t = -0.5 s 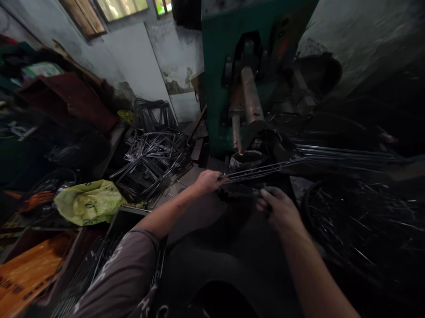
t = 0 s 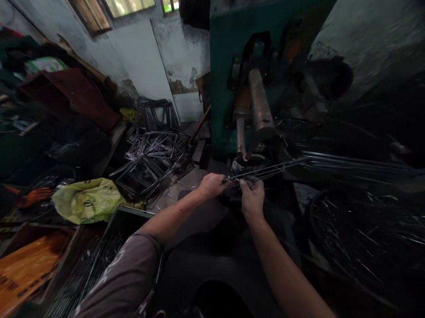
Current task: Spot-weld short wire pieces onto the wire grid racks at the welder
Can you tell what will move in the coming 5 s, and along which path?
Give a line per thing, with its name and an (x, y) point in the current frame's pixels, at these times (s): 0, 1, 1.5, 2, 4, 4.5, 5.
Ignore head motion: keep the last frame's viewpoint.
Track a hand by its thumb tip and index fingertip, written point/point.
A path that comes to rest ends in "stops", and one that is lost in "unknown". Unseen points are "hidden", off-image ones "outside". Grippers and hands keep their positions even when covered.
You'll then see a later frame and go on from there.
long narrow wire grid rack: (264, 170) (265, 161) (262, 156) (266, 158) (217, 182) (187, 187) (248, 187)
left hand: (231, 182)/(223, 185) (235, 174)/(228, 178) (238, 170)/(230, 175) (240, 168)/(233, 174) (192, 188)/(197, 188) (160, 190)/(162, 192) (176, 188)/(175, 192)
right hand: (241, 180)/(246, 179) (244, 171)/(251, 170) (245, 165)/(252, 165) (245, 178)/(249, 179) unknown

